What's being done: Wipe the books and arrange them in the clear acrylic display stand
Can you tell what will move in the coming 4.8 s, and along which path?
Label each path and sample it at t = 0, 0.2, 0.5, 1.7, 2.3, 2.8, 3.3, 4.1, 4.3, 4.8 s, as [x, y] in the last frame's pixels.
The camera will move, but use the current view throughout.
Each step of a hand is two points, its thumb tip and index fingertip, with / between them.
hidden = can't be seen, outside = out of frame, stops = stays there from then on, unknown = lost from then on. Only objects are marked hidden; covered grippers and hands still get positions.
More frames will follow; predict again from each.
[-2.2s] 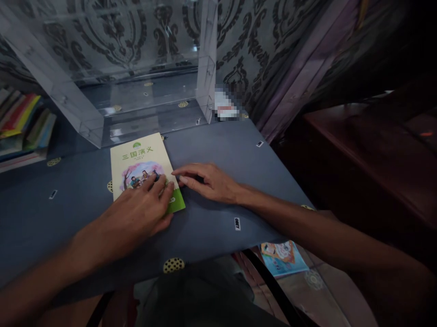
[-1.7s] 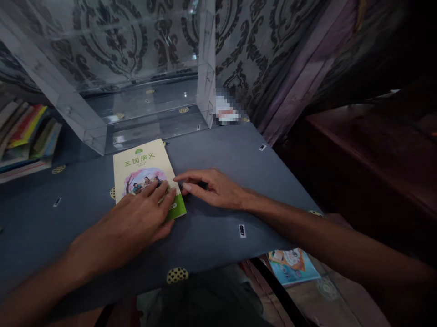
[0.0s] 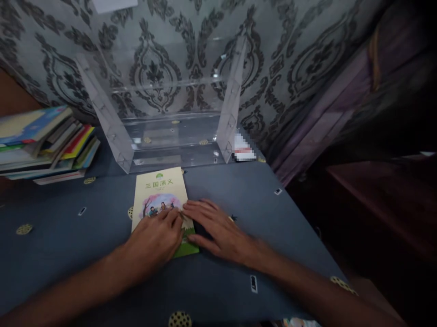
cream and green paperback book: [162, 209] [162, 209] [162, 209] [162, 209] [162, 209] [173, 208] [174, 208] [176, 186] [182, 192] [181, 184]
left hand: [176, 226]/[179, 223] [172, 211]/[175, 204] [158, 186]/[157, 184] [137, 187]/[139, 180] [134, 182]/[134, 175] [150, 182]/[156, 181] [147, 179]/[159, 179] [164, 174]/[168, 164] [172, 191]/[182, 175] [158, 190]/[177, 167]
right hand: [187, 240]/[178, 213] [184, 217]/[174, 199] [174, 184]/[170, 173] [171, 233]/[167, 201] [171, 233]/[168, 199] [179, 220]/[181, 188] [190, 201]/[197, 175] [212, 156]/[192, 152] [212, 178]/[204, 158] [210, 182]/[201, 170]

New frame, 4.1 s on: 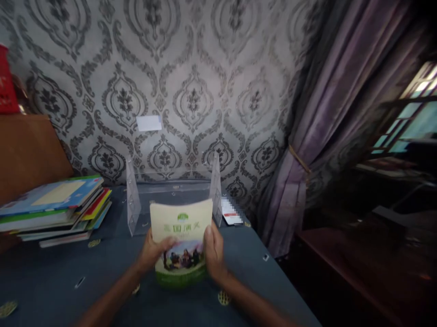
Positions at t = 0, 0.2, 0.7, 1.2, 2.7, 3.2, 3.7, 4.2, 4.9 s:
cream and green paperback book: [181, 247] [185, 254] [184, 246] [184, 239] [203, 129] [200, 130] [199, 142] stops
left hand: [175, 237]/[174, 227] [180, 251]/[185, 237] [171, 249]/[181, 230] [164, 239]/[173, 231] [185, 134]/[186, 123] [188, 133]/[190, 118] [190, 141]/[190, 130] [190, 148]/[189, 140] [188, 147]/[189, 145]
right hand: [207, 224]/[193, 219] [208, 241]/[201, 223] [206, 245]/[199, 233] [206, 220]/[193, 220] [225, 122]/[219, 122] [216, 118]/[215, 120] [213, 127]/[213, 130] [213, 139]/[214, 139] [215, 141]/[214, 146]

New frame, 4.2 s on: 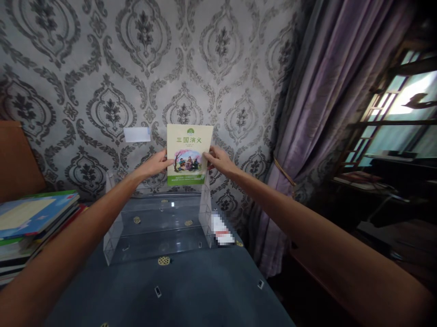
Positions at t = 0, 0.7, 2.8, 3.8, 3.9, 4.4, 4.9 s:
blue fairy-tale paperback book: [27, 213] [27, 213] [27, 213] [15, 233] [15, 239] [9, 318] outside
left hand: [177, 163]/[177, 154] [176, 162]/[177, 158] [59, 251]/[80, 230] [4, 272]/[25, 243] outside/[21, 253] outside outside
right hand: [202, 153]/[202, 153] [204, 156]/[203, 160] [139, 302]/[136, 308] [138, 302]/[135, 311] stops

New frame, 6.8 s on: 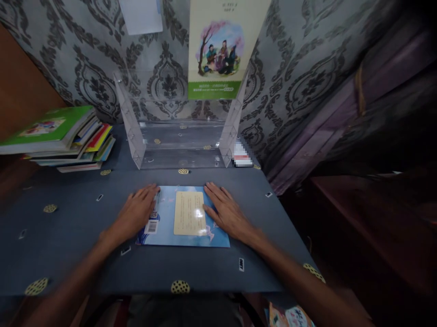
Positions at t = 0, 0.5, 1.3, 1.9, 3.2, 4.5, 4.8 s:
blue fairy-tale paperback book: [184, 215] [184, 215] [184, 215] [184, 215] [173, 212] [173, 216] [173, 216]
left hand: [153, 199]/[159, 188] [146, 183]/[149, 175] [147, 183]/[148, 173] [180, 241]/[181, 210] [149, 196]/[153, 201] [153, 187]/[158, 178] [155, 188]/[167, 179]
right hand: [204, 206]/[201, 188] [137, 266]/[124, 252] [169, 204]/[160, 195] [202, 190]/[194, 184] [194, 195]/[190, 192] [195, 185]/[186, 175] [196, 181]/[187, 174]

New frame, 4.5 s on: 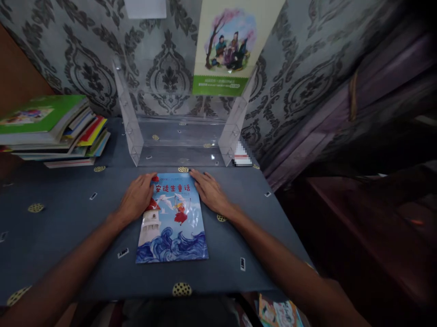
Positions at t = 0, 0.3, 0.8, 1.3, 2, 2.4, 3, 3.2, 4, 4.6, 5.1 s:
blue fairy-tale paperback book: [173, 215] [173, 215] [173, 211] [150, 217] [152, 217] [152, 218] [152, 217] [152, 217] [168, 204] [168, 201] [167, 201]
left hand: [152, 185]/[158, 176] [154, 186]/[167, 177] [201, 253]/[211, 242] [188, 211]/[188, 197] [189, 197]/[183, 196] [188, 195]/[183, 196] [189, 199]/[184, 199] [178, 202]/[180, 197] [158, 218]/[161, 205] [183, 241]/[185, 222] [183, 240]/[187, 227]
right hand: [196, 183]/[187, 173] [197, 179]/[188, 172] [198, 179]/[189, 172] [201, 179]/[192, 177] [205, 181]/[196, 178] [204, 180]/[196, 177] [199, 190]/[192, 187] [196, 192]/[193, 192] [186, 180]/[180, 178] [193, 195]/[185, 188] [196, 200]/[186, 197]

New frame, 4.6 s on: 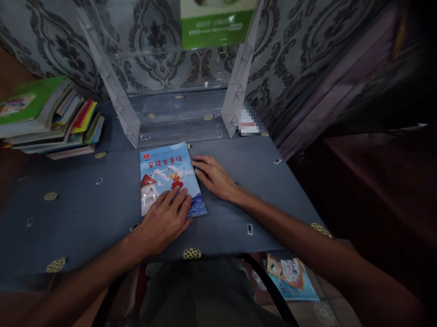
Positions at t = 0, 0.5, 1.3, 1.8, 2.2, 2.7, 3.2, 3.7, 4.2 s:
blue fairy-tale paperback book: [171, 180] [170, 179] [171, 183] [171, 183] [171, 183] [171, 183] [171, 183] [173, 187] [180, 162]
left hand: [189, 215]/[191, 198] [189, 213]/[192, 201] [182, 213]/[189, 201] [156, 171]/[158, 159] [155, 171]/[156, 159] [155, 171]/[155, 158] [154, 170]/[149, 158] [152, 161]/[153, 163] [139, 110]/[151, 130]
right hand: [195, 170]/[187, 165] [199, 174]/[188, 173] [192, 216]/[184, 184] [198, 215]/[187, 191] [172, 171]/[172, 156] [162, 186]/[163, 168] [173, 175]/[179, 157] [179, 174]/[181, 154] [209, 132]/[201, 132]

